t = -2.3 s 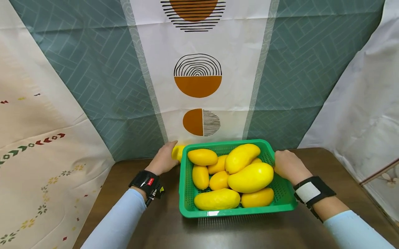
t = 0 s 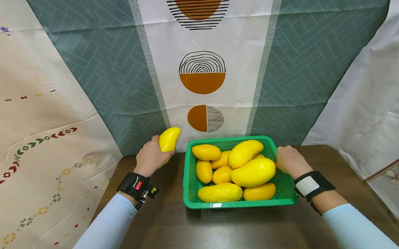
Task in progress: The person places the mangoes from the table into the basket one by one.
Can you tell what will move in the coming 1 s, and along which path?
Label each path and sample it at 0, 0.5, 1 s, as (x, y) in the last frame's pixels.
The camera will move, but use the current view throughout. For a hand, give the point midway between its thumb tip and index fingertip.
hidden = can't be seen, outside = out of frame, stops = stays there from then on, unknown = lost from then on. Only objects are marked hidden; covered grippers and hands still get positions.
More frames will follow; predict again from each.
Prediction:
small yellow mango: (169, 139) (198, 142) (217, 155)
left hand: (164, 146) (192, 148) (210, 160)

